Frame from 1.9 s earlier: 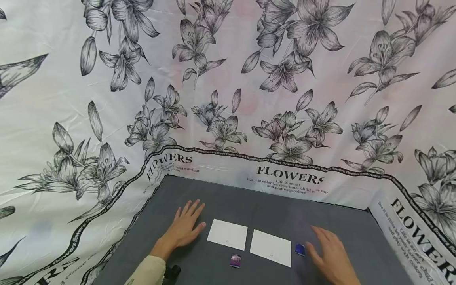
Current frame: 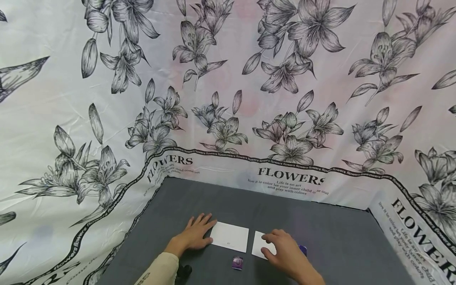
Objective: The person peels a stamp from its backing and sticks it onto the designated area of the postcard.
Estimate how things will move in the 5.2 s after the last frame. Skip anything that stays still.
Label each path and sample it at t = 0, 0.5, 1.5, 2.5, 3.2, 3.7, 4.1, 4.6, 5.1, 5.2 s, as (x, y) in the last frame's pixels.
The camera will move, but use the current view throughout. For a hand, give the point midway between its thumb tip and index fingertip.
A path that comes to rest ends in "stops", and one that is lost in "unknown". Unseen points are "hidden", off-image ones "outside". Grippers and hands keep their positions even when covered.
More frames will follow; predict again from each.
purple stamp: (238, 263) (238, 263) (238, 263) (237, 264) (238, 260) (235, 259) (234, 257) (234, 257) stops
right hand: (265, 243) (258, 249) (244, 259) (245, 259) (247, 253) (244, 252) (243, 251) (243, 251) (244, 249) (244, 248)

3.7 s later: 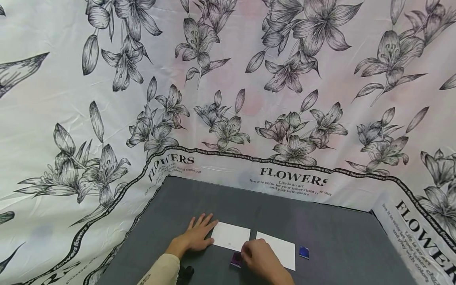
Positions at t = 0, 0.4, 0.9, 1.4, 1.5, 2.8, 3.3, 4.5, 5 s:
purple stamp: (237, 260) (235, 259) (236, 258) (237, 256) (237, 255) (236, 250) (234, 249) (237, 244) (237, 245)
left hand: (220, 230) (220, 229) (220, 229) (221, 225) (220, 225) (241, 245) stops
right hand: (245, 253) (245, 252) (245, 252) (246, 250) (246, 249) (246, 247) (246, 247) (243, 244) (241, 246)

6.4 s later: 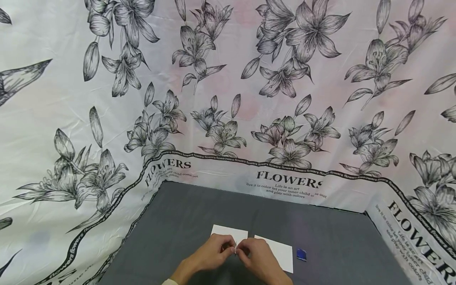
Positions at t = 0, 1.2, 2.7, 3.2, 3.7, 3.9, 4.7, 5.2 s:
purple stamp: (235, 249) (236, 246) (233, 239) stops
small white backing paper: hidden (238, 249) (236, 260) (230, 269) (227, 272) (227, 276) stops
left hand: (239, 250) (237, 248) (231, 241) stops
right hand: (239, 250) (245, 247) (243, 259) (238, 266) (234, 269) (235, 272) (239, 273) (240, 267)

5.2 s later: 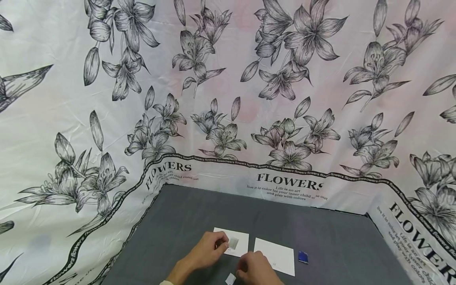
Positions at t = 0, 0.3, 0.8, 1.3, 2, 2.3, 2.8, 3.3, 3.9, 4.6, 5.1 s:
purple stamp: (233, 243) (234, 242) (234, 243) (234, 244) (232, 248) (232, 249) (232, 248) (233, 245) (235, 244) (240, 234) (241, 232)
left hand: (232, 245) (232, 245) (232, 245) (234, 247) (236, 248) (237, 249) (235, 247) (236, 243) (236, 239) (241, 230) (243, 227)
right hand: (241, 270) (244, 265) (242, 257) (239, 250) (237, 250) (238, 250) (238, 249) (239, 247) (243, 241) (248, 231) (250, 229)

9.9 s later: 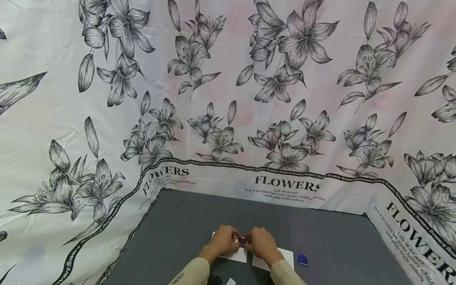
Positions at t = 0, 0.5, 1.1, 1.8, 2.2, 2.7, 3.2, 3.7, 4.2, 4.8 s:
left hand: (243, 240) (243, 240) (242, 241) (242, 240) (239, 231) (246, 230) (254, 235) (258, 244) (260, 248) (260, 250)
right hand: (248, 242) (248, 242) (248, 243) (249, 242) (250, 237) (258, 229) (269, 229) (282, 233) (294, 240) (302, 246)

